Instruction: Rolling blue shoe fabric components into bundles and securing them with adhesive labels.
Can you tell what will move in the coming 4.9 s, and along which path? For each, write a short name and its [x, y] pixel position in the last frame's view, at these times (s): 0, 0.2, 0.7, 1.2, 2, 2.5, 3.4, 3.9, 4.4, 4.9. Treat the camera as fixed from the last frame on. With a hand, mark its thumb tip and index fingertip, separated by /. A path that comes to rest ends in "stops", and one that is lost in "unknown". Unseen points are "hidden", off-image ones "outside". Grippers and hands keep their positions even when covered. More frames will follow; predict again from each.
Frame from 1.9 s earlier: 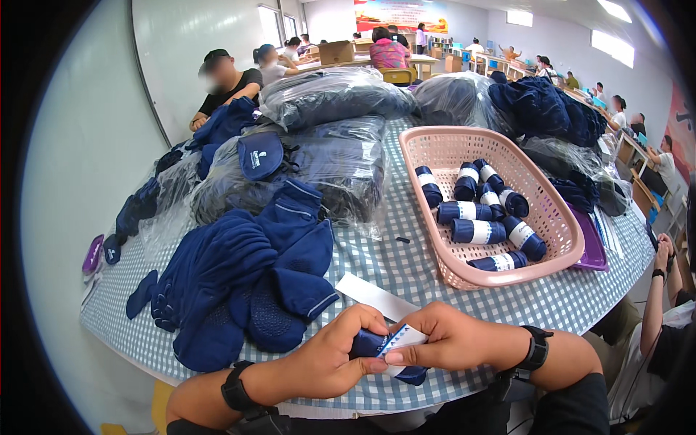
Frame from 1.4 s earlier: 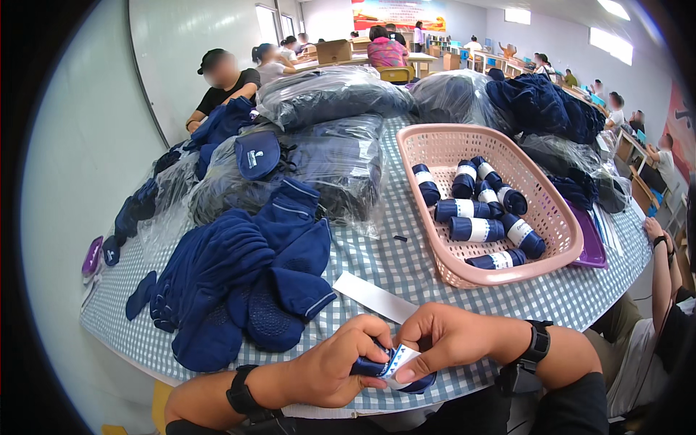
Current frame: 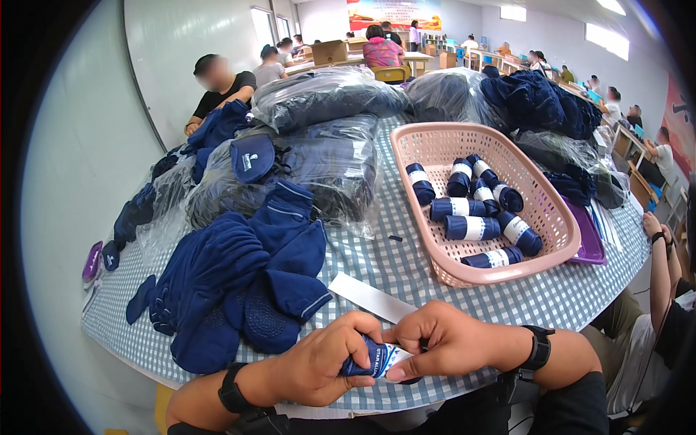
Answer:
rolled navy fabric bundle: [375, 359] [375, 347] [382, 361] [384, 381] [386, 393] [380, 373] [379, 349] [372, 319] [376, 319] [378, 323]
white printed adhesive label: [391, 359] [387, 346] [392, 361] [392, 383] [391, 395] [389, 376] [382, 349] [374, 322] [377, 322] [382, 324]
left hand: [377, 387]/[368, 357] [382, 368]/[372, 330] [374, 381]/[377, 351] [377, 403]/[378, 379] [385, 418]/[375, 411] [384, 410]/[390, 367] [372, 368]/[369, 339] [361, 341]/[359, 310] [365, 343]/[363, 313] [371, 345]/[368, 321]
right hand: [387, 375]/[433, 353] [388, 365]/[423, 352] [395, 379]/[423, 362] [398, 403]/[425, 381] [397, 420]/[423, 397] [392, 398]/[420, 377] [384, 366]/[408, 356] [387, 363]/[386, 351] [390, 359]/[389, 344] [395, 351]/[395, 340]

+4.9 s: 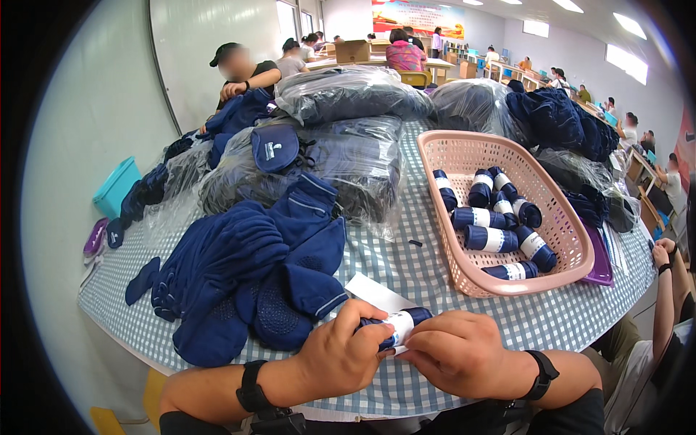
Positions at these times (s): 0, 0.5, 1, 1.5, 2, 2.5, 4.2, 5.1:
rolled navy fabric bundle: [396, 327] [397, 328] [399, 328] [399, 329] [400, 333] [399, 340] [380, 328] [384, 313]
white printed adhesive label: [400, 328] [400, 329] [402, 329] [403, 330] [404, 333] [406, 340] [386, 326] [384, 313]
left hand: [384, 349]/[386, 324] [386, 351]/[386, 324] [382, 349]/[388, 325] [389, 350]/[389, 326] [386, 352]/[391, 329] [394, 361]/[391, 335] [388, 350]/[366, 316] [375, 336]/[362, 301]
right hand: [410, 356]/[413, 345] [416, 359]/[411, 350] [417, 358]/[416, 352] [414, 354]/[424, 349] [416, 350]/[431, 343] [412, 353]/[436, 341] [413, 350]/[418, 345] [418, 336]/[426, 332]

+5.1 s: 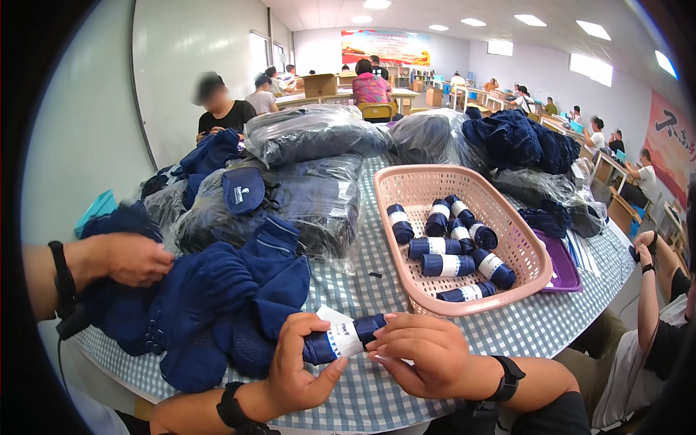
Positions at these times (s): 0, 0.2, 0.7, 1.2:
rolled navy fabric bundle: [345, 338] [345, 334] [338, 326] [340, 327]
white printed adhesive label: [345, 338] [345, 334] [339, 326] [340, 327]
left hand: [342, 360]/[325, 329] [342, 358]/[329, 322] [336, 339]/[328, 316] [335, 336]/[331, 315]

